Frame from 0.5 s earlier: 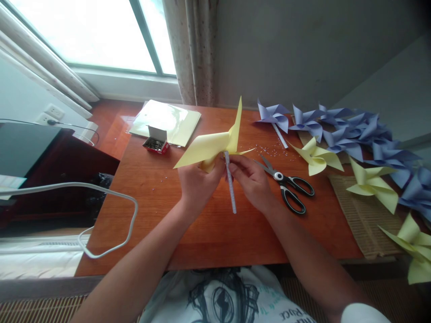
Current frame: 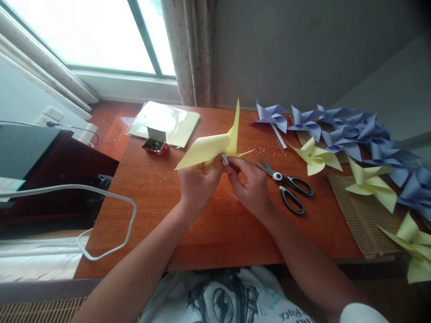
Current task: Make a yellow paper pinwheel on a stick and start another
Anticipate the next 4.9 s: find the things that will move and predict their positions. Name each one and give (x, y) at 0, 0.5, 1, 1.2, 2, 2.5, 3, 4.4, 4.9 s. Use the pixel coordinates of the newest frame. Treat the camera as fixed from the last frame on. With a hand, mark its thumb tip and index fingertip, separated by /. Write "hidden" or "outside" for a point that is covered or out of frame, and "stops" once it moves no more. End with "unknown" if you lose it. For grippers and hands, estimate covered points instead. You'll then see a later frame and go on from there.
lavender paper stick: (227, 166) (230, 164) (228, 182) (227, 185) (226, 186) (227, 180) (226, 162) (226, 157) (225, 157)
left hand: (220, 157)/(221, 154) (224, 157)/(224, 151) (221, 156)/(221, 157) (220, 157)/(222, 161) (220, 156)/(221, 159) (219, 157)/(221, 157) (222, 157)/(224, 152) (230, 160)/(223, 152) (230, 159)/(222, 153)
right hand: (228, 169)/(221, 163) (232, 167)/(225, 165) (229, 165)/(221, 171) (228, 167)/(220, 172) (227, 168)/(220, 173) (226, 168)/(220, 169) (229, 167)/(224, 166) stops

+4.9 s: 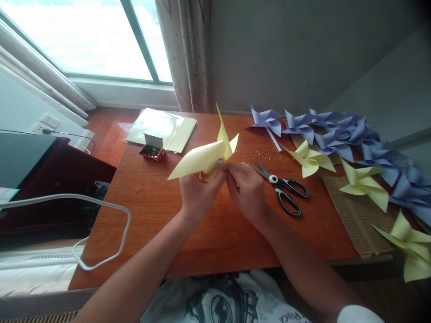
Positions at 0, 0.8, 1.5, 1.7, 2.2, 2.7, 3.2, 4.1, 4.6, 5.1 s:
yellow paper pinwheel: (217, 153) (216, 154) (221, 148) (221, 149) (223, 151) (226, 145) (225, 141) stops
lavender paper stick: (221, 161) (219, 162) (231, 184) (232, 184) (237, 180) (239, 190) (239, 187) (239, 182) stops
left hand: (226, 164)/(218, 158) (227, 165)/(221, 158) (233, 172)/(230, 155) (230, 171)/(230, 157) (234, 176)/(236, 165) (237, 177)/(235, 154) (233, 179)/(229, 148) (227, 202)/(221, 152) (234, 200)/(224, 149) (223, 189)/(224, 145)
right hand: (226, 172)/(220, 170) (227, 172)/(219, 170) (233, 167)/(228, 159) (232, 166)/(227, 159) (235, 162)/(229, 156) (236, 159)/(234, 155) (235, 158)/(231, 155) (238, 153)/(228, 157) (239, 154)/(228, 156) (238, 154)/(226, 154)

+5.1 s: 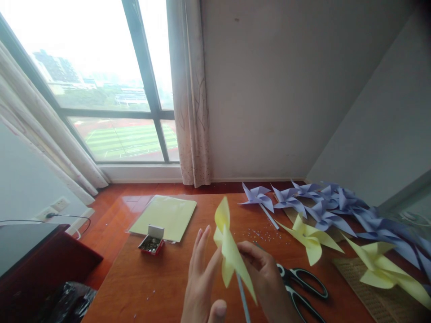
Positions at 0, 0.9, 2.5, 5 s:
yellow paper pinwheel: (225, 240) (225, 238) (196, 219) (214, 236)
lavender paper stick: (242, 293) (241, 291) (210, 259) hidden
left hand: (225, 308)/(224, 244) (228, 290)/(225, 249) (211, 259)/(199, 231) (202, 298)/(208, 241)
right hand: (236, 255)/(227, 250) (237, 253)/(230, 251) (211, 292)/(207, 296) (228, 284)/(224, 289)

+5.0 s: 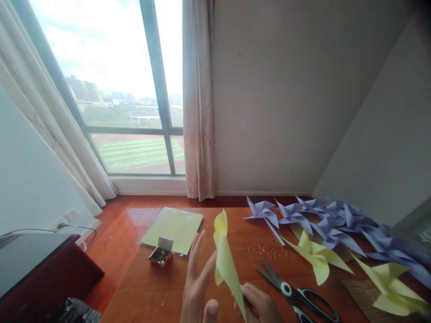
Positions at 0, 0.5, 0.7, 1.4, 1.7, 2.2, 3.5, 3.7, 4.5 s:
yellow paper pinwheel: (223, 248) (223, 241) (222, 239) (222, 238) (231, 231) (227, 234) (207, 253) stops
lavender paper stick: hidden (233, 287) (232, 284) (232, 281) (237, 278) (235, 286) (225, 304) (225, 303) (226, 300)
left hand: (215, 302)/(219, 251) (219, 292)/(219, 248) (219, 288)/(219, 247) (217, 277)/(216, 246) (211, 267)/(210, 242) (214, 252)/(213, 242) (209, 260)/(210, 241) (211, 261)/(210, 243) (212, 257)/(208, 243)
right hand: (236, 299)/(231, 306) (233, 305)/(232, 318) (233, 305)/(230, 316) (235, 303)/(230, 317) (238, 302)/(232, 309) (239, 311)/(232, 317) outside outside outside

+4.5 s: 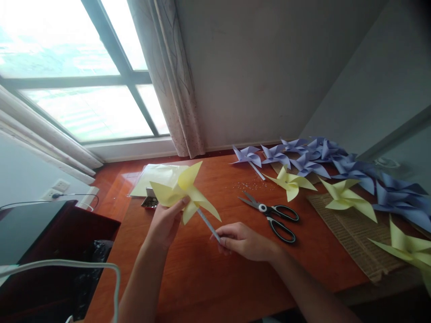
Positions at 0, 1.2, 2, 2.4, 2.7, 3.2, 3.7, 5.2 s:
yellow paper pinwheel: (185, 195) (169, 187) (209, 199) (224, 206) (225, 206) (231, 206) (278, 215) (302, 218)
lavender paper stick: (208, 223) (200, 221) (238, 229) (247, 233) (248, 232) (252, 229) (298, 246) (327, 255)
black and white scissors: (267, 211) (211, 227) (189, 214) stops
left hand: (190, 197)/(187, 187) (176, 194)/(172, 188) (217, 204)/(212, 197) (232, 209)/(226, 203) (233, 210)/(227, 203) (233, 210)/(231, 203) (213, 197)/(216, 198) (233, 212)/(232, 217)
right hand: (217, 242)/(214, 249) (208, 219)/(215, 209) (248, 216)/(243, 215) (260, 249)/(253, 244) (257, 244)/(254, 238) (262, 242)/(259, 238) (307, 261)/(306, 256) (268, 239)/(262, 226)

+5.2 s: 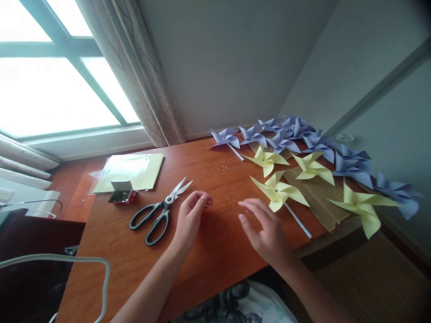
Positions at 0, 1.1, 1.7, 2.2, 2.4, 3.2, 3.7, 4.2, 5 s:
left hand: (210, 196)/(210, 201) (207, 203)/(213, 205) (203, 201)/(208, 206) (202, 201)/(208, 206) (203, 201)/(209, 205) (202, 200)/(208, 205) (206, 210)/(211, 214) (207, 214)/(212, 217) (209, 213)/(213, 216)
right hand: (244, 215)/(239, 204) (188, 193)/(183, 199) (187, 193)/(182, 199) (188, 192)/(184, 197) (189, 191)/(184, 198) (190, 192)/(185, 198) (194, 204)/(190, 209) (196, 208)/(191, 212) (197, 207)/(191, 211)

